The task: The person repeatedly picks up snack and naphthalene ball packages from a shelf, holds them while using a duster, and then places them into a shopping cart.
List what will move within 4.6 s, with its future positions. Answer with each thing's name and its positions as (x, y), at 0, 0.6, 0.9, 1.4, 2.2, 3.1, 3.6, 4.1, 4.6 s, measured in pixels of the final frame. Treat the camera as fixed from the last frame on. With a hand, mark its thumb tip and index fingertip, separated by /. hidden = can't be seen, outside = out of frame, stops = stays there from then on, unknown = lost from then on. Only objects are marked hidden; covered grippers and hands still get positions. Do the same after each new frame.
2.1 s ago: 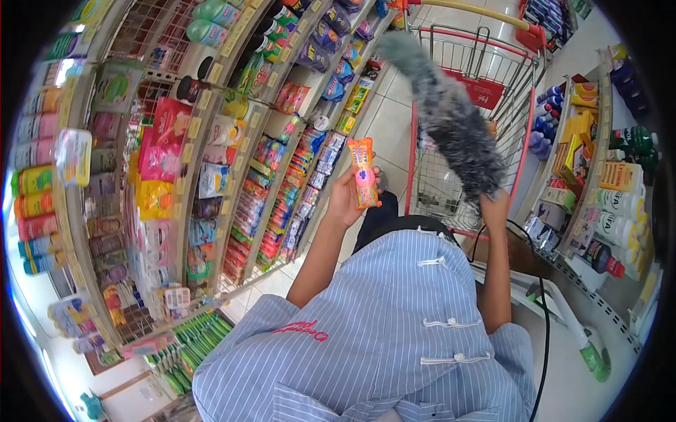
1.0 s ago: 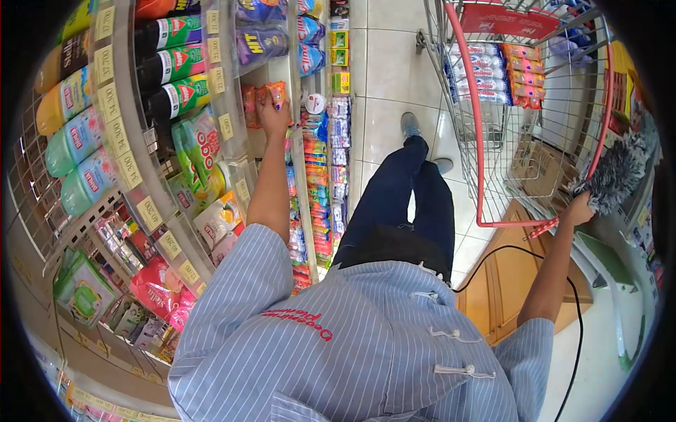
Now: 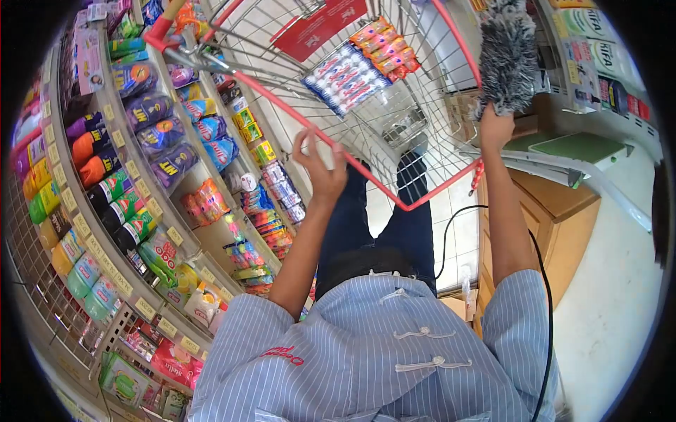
gray fluffy duster: (507, 58) (505, 57) (503, 53) (509, 54) (379, 302) (368, 362) (347, 360) (360, 376) (358, 371)
orange pack of colored naphthalene balls: (388, 50) (388, 50) (388, 51) (415, 151) (374, 369) (397, 366) (380, 364) (393, 362) (395, 368)
left hand: (336, 143)/(320, 126) (408, 68)/(399, 53) (401, 69)/(390, 56) (426, 174)/(429, 154) (370, 401)/(374, 393) (376, 403)/(378, 394) (375, 398)/(374, 389) (382, 395)/(384, 390) (388, 399)/(388, 397)
right hand: (490, 103)/(502, 107) (490, 109)/(496, 105) (490, 110)/(496, 105) (492, 107)/(496, 103) (453, 300)/(447, 281) (418, 356)/(405, 355) (424, 347)/(414, 343) (419, 368)/(411, 367) (423, 359)/(414, 359)

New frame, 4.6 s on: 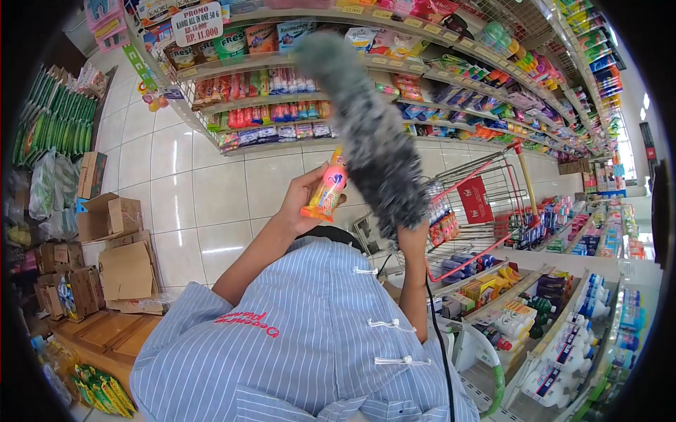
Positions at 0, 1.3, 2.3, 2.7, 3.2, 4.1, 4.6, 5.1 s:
gray fluffy duster: (372, 142) (349, 153) (452, 143) (528, 219) (487, 265) (457, 263) (458, 261) (454, 266)
orange pack of colored naphthalene balls: (328, 187) (322, 201) (378, 163) (421, 143) (419, 122) (413, 98) stops
left hand: (324, 165)/(341, 167) (324, 171)/(340, 173) (383, 145)/(399, 154) (435, 154)/(427, 126) (425, 131)/(421, 120) (418, 93)/(420, 86) (417, 97)/(422, 87) (415, 100)/(420, 89)
right hand: (397, 223)/(403, 212) (393, 232)/(394, 217) (439, 207)/(451, 202) (500, 234)/(501, 237) (462, 270)/(463, 277) (432, 248)/(432, 258) (434, 246)/(433, 256) (430, 250)/(429, 261)

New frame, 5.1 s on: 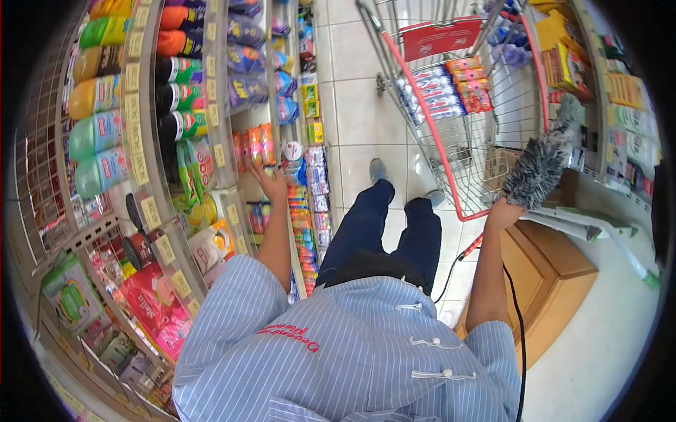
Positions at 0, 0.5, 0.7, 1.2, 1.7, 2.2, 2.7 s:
gray fluffy duster: (540, 167) (537, 158) (547, 158) (551, 104) (546, 112) (545, 109) (555, 99)
orange pack of colored naphthalene balls: (469, 75) (469, 75) (469, 75) (469, 75) (469, 75) (477, 100) (490, 157)
left hand: (276, 168)/(256, 161) (409, 170)/(405, 144) (459, 136)/(460, 110) (479, 105)/(482, 86) (479, 88)/(478, 78) (484, 105)/(477, 91) (506, 144)/(510, 159)
right hand: (505, 199)/(517, 205) (508, 199)/(524, 198) (526, 204)/(541, 204) (539, 160)/(547, 157) (533, 162)/(540, 160) (534, 163)/(542, 161) (541, 156)/(550, 152)

